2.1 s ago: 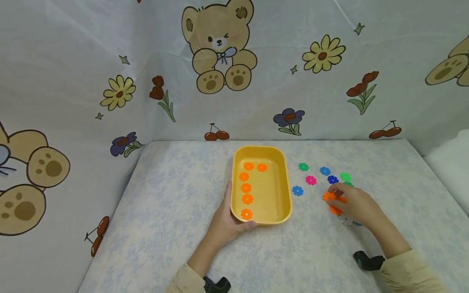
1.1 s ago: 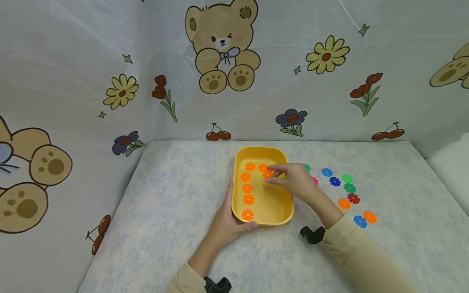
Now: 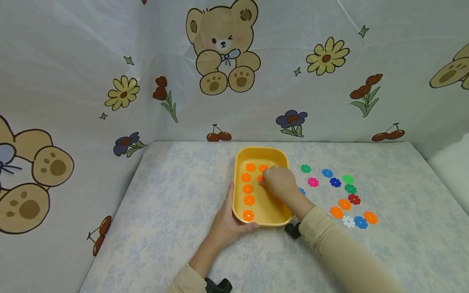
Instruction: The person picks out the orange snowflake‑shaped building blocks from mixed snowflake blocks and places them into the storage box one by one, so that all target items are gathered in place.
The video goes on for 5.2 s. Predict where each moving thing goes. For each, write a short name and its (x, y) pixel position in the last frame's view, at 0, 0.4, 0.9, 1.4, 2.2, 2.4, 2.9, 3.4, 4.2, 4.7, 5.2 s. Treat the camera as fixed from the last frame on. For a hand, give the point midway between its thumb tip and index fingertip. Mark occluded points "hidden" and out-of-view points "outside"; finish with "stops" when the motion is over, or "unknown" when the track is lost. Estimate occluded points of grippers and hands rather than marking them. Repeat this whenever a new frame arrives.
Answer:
orange snowflake block: (336, 212) (336, 212) (336, 212) (337, 212) (333, 207) (322, 197) (279, 186) (261, 190) stops
right hand: (266, 186) (276, 169) (326, 195) (338, 216) (333, 210) (325, 200) (282, 188) (264, 195) (265, 196) (315, 184) (348, 205)

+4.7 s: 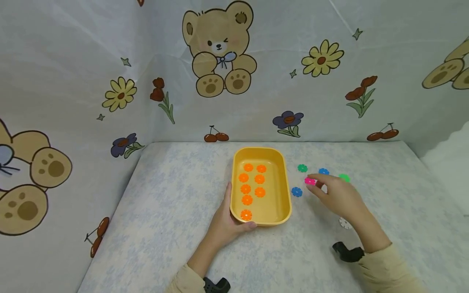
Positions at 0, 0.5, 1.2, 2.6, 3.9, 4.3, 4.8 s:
orange snowflake block: (341, 203) (340, 202) (335, 202) (261, 202) stops
right hand: (311, 184) (344, 205) (337, 205) (266, 211) (352, 198) (374, 212) (372, 215)

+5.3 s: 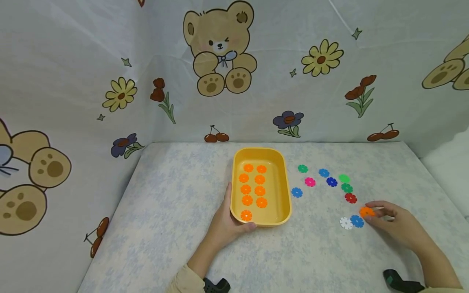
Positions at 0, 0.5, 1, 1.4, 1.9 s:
orange snowflake block: (367, 212) (331, 197) (270, 202) (260, 212) (263, 216)
right hand: (369, 211) (334, 199) (273, 207) (263, 218) (270, 218)

